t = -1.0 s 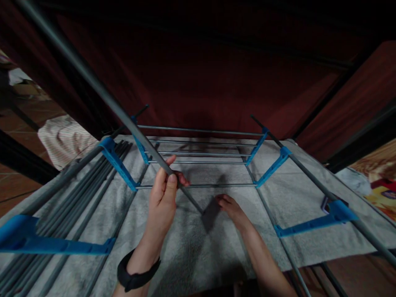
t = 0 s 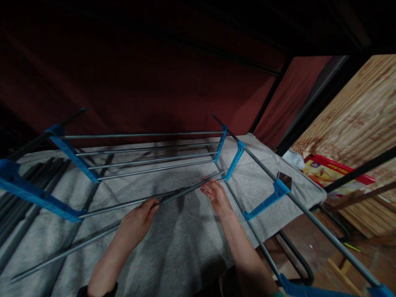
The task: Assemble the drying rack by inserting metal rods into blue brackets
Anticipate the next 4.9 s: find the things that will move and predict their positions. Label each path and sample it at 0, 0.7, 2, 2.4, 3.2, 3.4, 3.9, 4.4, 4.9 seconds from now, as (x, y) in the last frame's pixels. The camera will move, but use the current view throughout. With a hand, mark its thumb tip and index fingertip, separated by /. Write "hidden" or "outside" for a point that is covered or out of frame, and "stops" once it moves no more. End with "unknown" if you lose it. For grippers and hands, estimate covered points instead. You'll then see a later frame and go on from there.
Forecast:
right hand: (208, 183)/(210, 182) (217, 177)/(219, 179) (218, 177)/(221, 180) (219, 176)/(221, 179) (220, 177)/(223, 181) (219, 178)/(223, 181) (219, 178)/(224, 182) (221, 179)/(225, 182) (205, 186)/(206, 186)

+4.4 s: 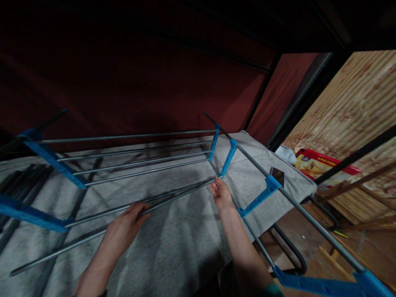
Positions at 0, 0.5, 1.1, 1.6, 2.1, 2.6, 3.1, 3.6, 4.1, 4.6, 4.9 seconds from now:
gray metal rod: (154, 208) (155, 205) (177, 193) (166, 190) (157, 195) (158, 197) (147, 195) (129, 199) (147, 194) (163, 204) (162, 206)
left hand: (147, 213)/(147, 210) (149, 211)/(153, 206) (138, 206)/(138, 200) (111, 203)/(112, 206) (104, 203)/(109, 202) (103, 204)/(108, 203) (75, 203)/(80, 196) (113, 199)/(123, 190) (143, 201)/(144, 199) (157, 210)/(160, 209) (154, 213)/(154, 210)
right hand: (216, 178)/(219, 181) (199, 185)/(201, 186) (216, 183)/(216, 183) (213, 184)/(212, 183) (210, 187)/(209, 184) (212, 188)/(212, 184) (219, 191)/(220, 185) (181, 200)/(180, 204) (186, 191)/(187, 191) (198, 180)/(198, 178) (201, 178)/(201, 177)

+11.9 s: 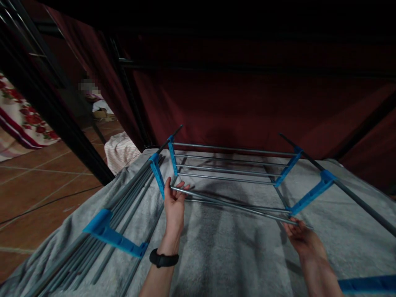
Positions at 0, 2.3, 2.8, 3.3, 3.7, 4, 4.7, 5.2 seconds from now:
gray metal rod: (225, 204) (225, 201) (225, 200) (223, 201) (218, 198) (204, 190) (221, 196) (221, 204)
right hand: (297, 223)/(298, 220) (287, 200)/(288, 209) (286, 199)/(288, 210) (282, 210)/(287, 210) (292, 222)/(296, 220) (267, 218)/(269, 218) (257, 212)/(257, 210) (272, 207)/(273, 204)

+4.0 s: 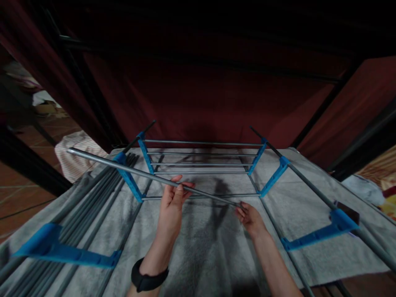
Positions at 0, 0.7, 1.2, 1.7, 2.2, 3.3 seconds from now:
gray metal rod: (181, 186) (193, 190) (198, 199) (198, 203) (197, 203) (207, 199)
left hand: (183, 185)/(180, 179) (197, 198)/(199, 187) (198, 201)/(199, 196) (196, 206)/(198, 202) (189, 207)/(189, 204) (164, 202)/(166, 200)
right hand: (241, 204)/(243, 204) (231, 200)/(232, 199) (243, 194)/(244, 191) (249, 190)/(251, 197) (251, 192)/(253, 193) (264, 197)/(265, 195)

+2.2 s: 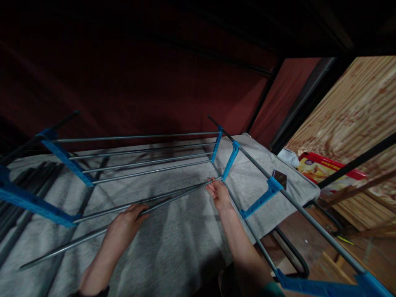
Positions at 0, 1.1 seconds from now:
gray metal rod: (156, 206) (169, 197)
left hand: (146, 214)/(148, 209) (109, 218)/(114, 214)
right hand: (212, 180)/(214, 180) (224, 181)/(225, 179)

